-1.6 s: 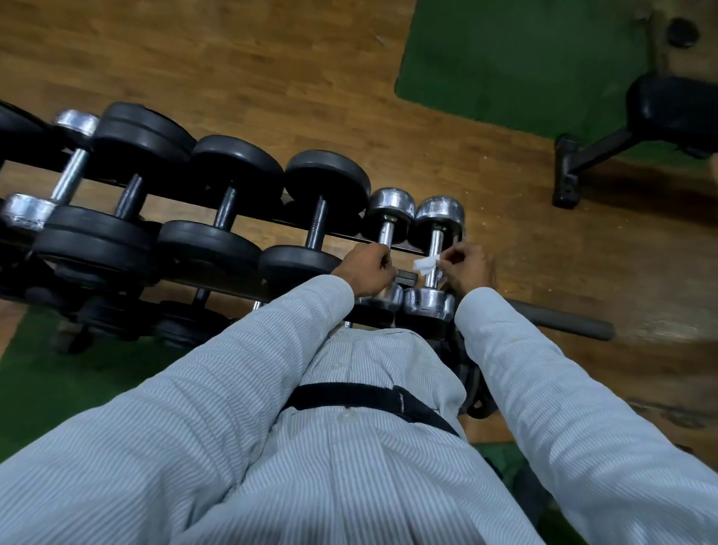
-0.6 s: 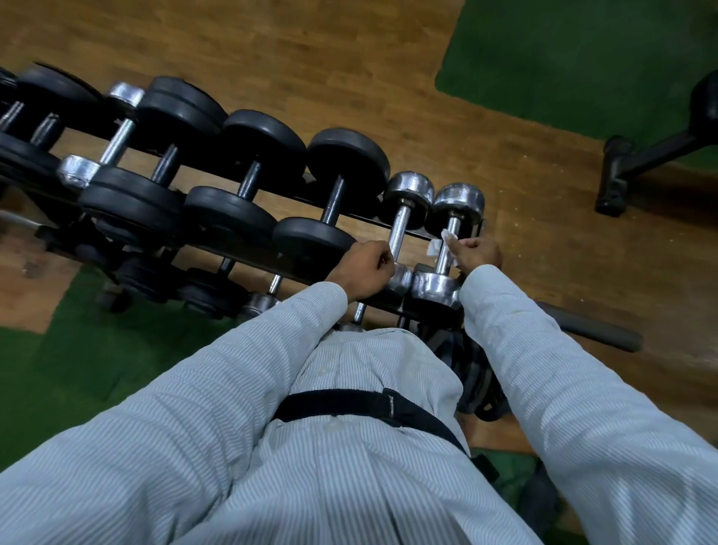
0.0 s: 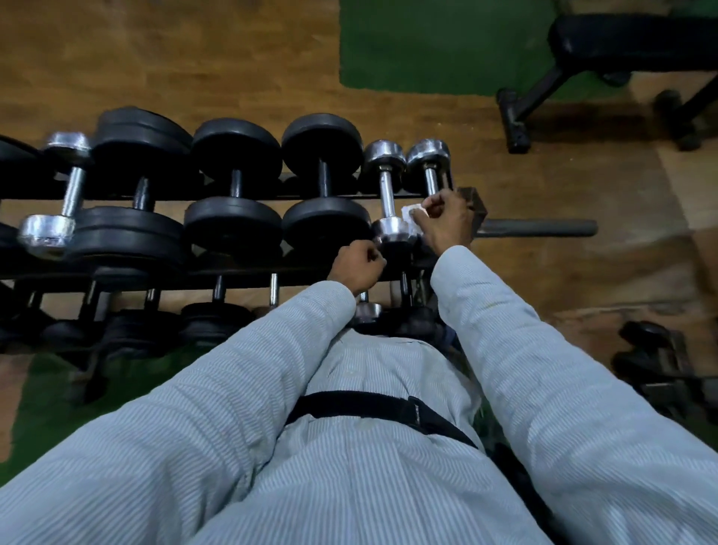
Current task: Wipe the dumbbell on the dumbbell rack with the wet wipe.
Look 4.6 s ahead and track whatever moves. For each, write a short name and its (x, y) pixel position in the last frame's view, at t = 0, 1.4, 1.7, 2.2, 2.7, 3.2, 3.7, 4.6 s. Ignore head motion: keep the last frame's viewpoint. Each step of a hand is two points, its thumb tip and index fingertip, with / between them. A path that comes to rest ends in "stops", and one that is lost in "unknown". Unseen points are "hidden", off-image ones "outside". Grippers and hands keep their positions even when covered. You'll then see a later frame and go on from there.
white wet wipe: (414, 215) hidden hidden hidden (399, 283) (409, 270) (413, 270) (397, 282)
left hand: (379, 261)/(380, 267) (383, 298)/(378, 281) (385, 296)/(375, 276) (370, 287)/(353, 281) (367, 285)/(356, 281) stops
right hand: (416, 213)/(424, 212) (406, 298)/(419, 297) (403, 298)/(409, 298) (391, 307)/(403, 300) (397, 285)/(410, 290) (413, 270)/(414, 277) (410, 272)/(406, 275) (396, 277)/(416, 274)

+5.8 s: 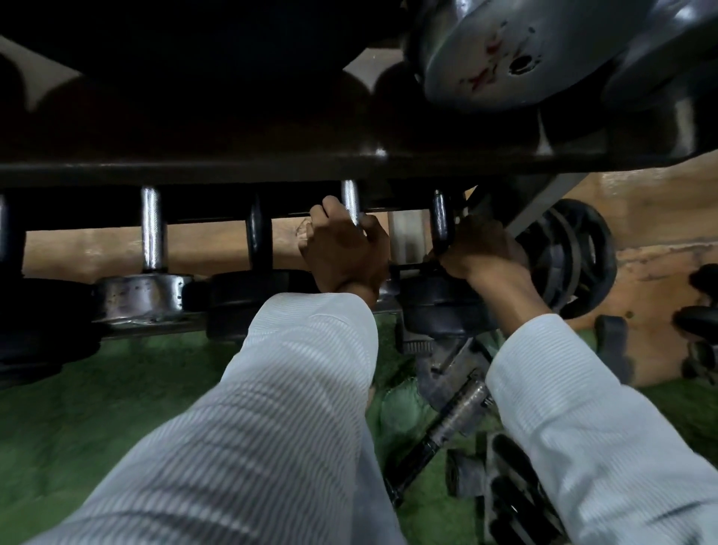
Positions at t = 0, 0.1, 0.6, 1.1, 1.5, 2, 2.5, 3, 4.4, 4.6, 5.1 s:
white wet wipe: hidden hidden (351, 229) (369, 226) (382, 224) (340, 233) (332, 185) (341, 238) (351, 181) (332, 210) (305, 248)
left hand: (363, 217)/(345, 218) (358, 226)/(345, 222) (332, 242)/(316, 214) (286, 250)/(262, 232) (285, 245)/(259, 232) (286, 241)/(261, 233) (285, 240)/(259, 232) (285, 241)/(261, 232) (289, 239)/(260, 221) (286, 241)/(261, 229) (250, 253)/(236, 223)
right hand: (440, 253)/(457, 227) (458, 238)/(465, 222) (358, 243)/(362, 237) (361, 238)/(375, 217) (373, 240)/(370, 252) (323, 257)/(342, 249) (344, 182)/(367, 180) (350, 236)/(369, 237) (327, 184)/(348, 195) (325, 197)/(378, 200) (315, 245)/(317, 240)

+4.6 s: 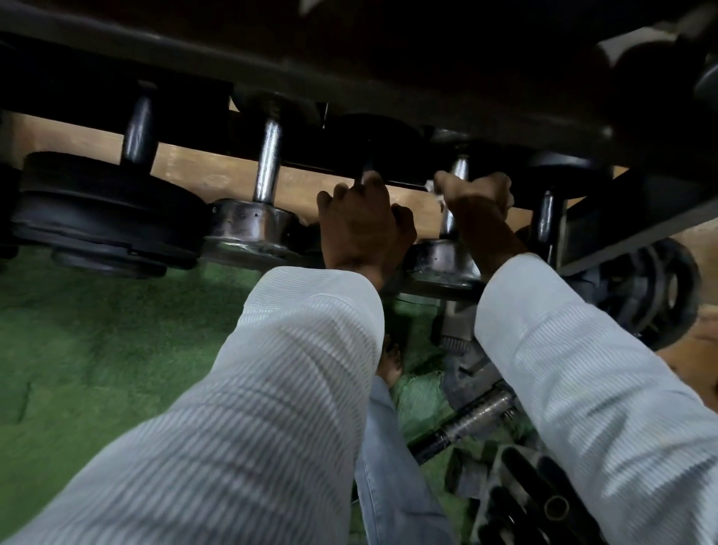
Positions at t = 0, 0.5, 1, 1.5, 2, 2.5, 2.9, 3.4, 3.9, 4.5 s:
white wet wipe: (433, 188) (408, 218) (373, 217) (371, 197) (369, 176) (367, 154) (359, 214) (375, 144) (350, 138) (355, 158)
left hand: (396, 206)/(372, 190) (373, 209)/(352, 178) (268, 196)/(248, 169) (265, 195)/(257, 179) stops
right hand: (435, 173)/(479, 189) (418, 218)/(423, 213) (385, 217)/(388, 208) (371, 213)/(371, 215) (315, 213)/(348, 213) (360, 138)/(380, 154) (381, 219)/(380, 218) (390, 157)/(389, 162) (328, 147)/(353, 153) (351, 153)/(373, 173)

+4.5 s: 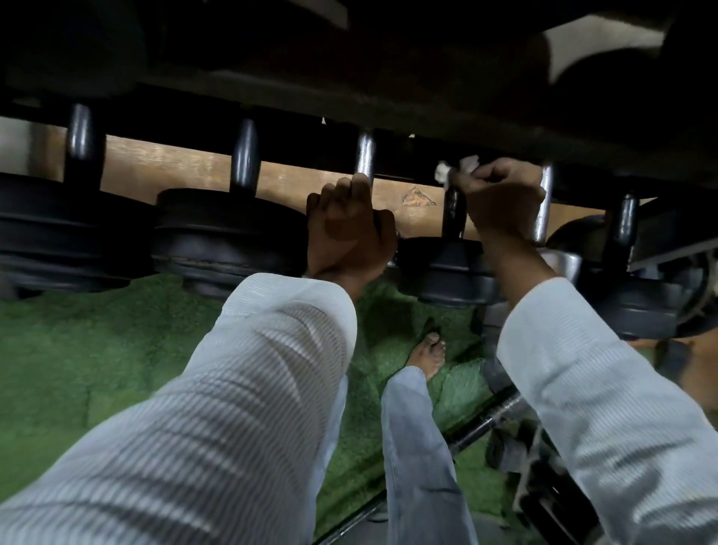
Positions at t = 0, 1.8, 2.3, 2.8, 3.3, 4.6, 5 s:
white wet wipe: (451, 171) (365, 212) (344, 206) (351, 194) (380, 133) (344, 181) (356, 193)
right hand: (451, 167)/(467, 185) (377, 217)/(381, 214) (338, 196)/(345, 204) (323, 198)/(340, 193) (373, 126)/(386, 132) (343, 162)/(347, 172) unknown

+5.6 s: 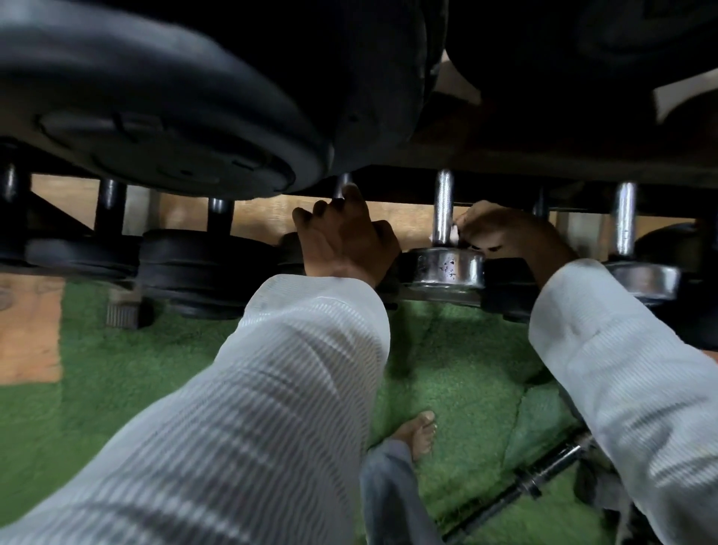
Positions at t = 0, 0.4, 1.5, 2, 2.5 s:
left hand: (373, 219)/(348, 198) (345, 208)/(325, 193) unknown
right hand: (460, 244)/(460, 251) (442, 241)/(461, 214) unknown

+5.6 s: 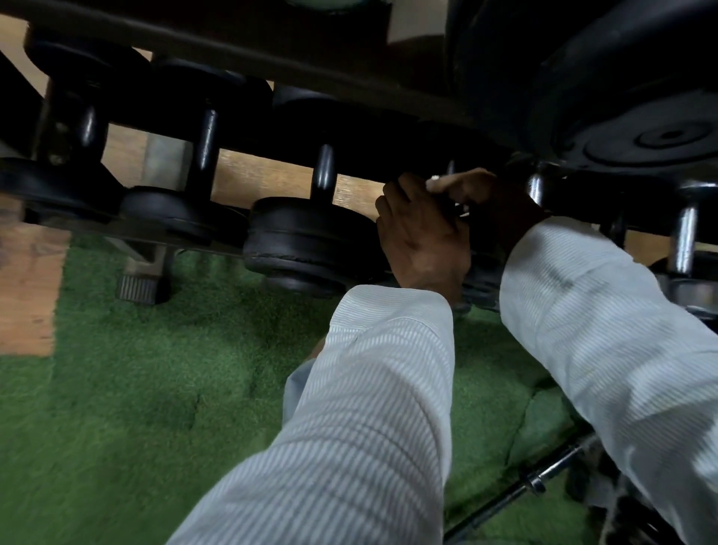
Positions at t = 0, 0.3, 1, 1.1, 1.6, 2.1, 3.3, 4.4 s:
white wet wipe: hidden (431, 194) (325, 186) (327, 189) (310, 181) (323, 184) (337, 178) (341, 171)
left hand: (442, 212)/(421, 194) (390, 203)/(356, 170) (269, 190)/(261, 180) (270, 191)/(262, 181) (274, 193)/(263, 180) (274, 192)/(262, 180) (274, 190)/(268, 188) (275, 189)/(268, 188)

